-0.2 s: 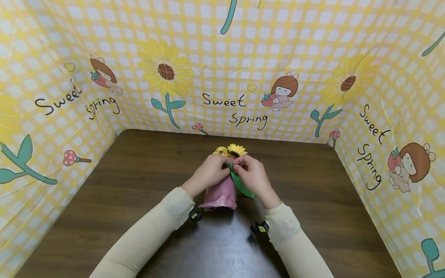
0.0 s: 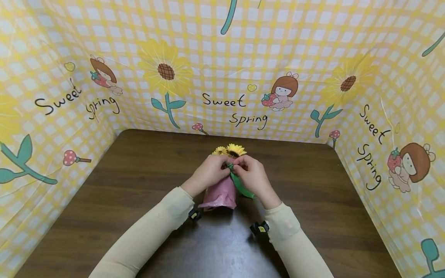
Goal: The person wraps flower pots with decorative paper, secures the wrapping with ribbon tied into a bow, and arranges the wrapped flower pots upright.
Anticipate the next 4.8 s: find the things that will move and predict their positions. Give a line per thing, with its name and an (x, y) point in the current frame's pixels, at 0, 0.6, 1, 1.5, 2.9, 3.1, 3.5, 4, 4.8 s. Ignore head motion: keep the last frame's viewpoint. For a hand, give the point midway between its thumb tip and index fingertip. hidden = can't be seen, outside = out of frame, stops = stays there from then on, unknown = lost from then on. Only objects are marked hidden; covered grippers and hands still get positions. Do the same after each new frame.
left hand: (225, 166) (225, 168) (226, 166) (220, 168) (209, 166) (210, 166) (208, 166) (205, 167) (201, 169)

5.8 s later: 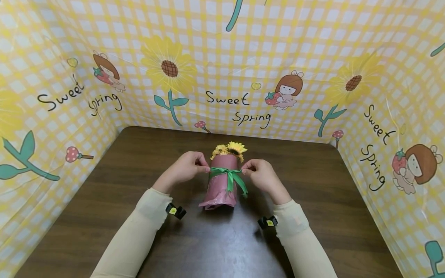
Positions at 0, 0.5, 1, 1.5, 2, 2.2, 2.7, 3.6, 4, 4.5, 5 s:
sunflower pot wrapped in pink paper: (223, 180) (223, 180) (223, 180) (223, 180) (223, 180) (223, 180) (224, 179) (227, 170) (228, 165) stops
left hand: (201, 169) (201, 169) (200, 169) (200, 167) (200, 165) (198, 167) (207, 176) (212, 168) (211, 160) (215, 158) (215, 160)
right hand: (235, 170) (236, 170) (237, 170) (236, 170) (236, 168) (238, 168) (229, 176) (229, 166) (231, 161) stops

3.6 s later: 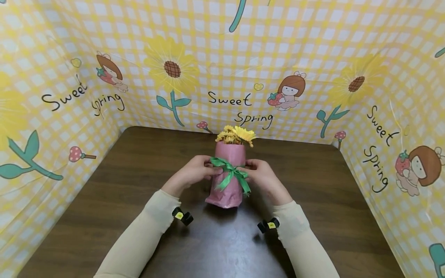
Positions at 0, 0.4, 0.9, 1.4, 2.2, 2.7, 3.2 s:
sunflower pot wrapped in pink paper: (229, 171) (231, 165) (233, 162) (233, 164) (231, 169) stops
green satin ribbon: (232, 170) (233, 171) (233, 174) (233, 177) (231, 183) stops
left hand: (214, 168) (213, 161) (217, 159) (217, 161) (216, 165) stops

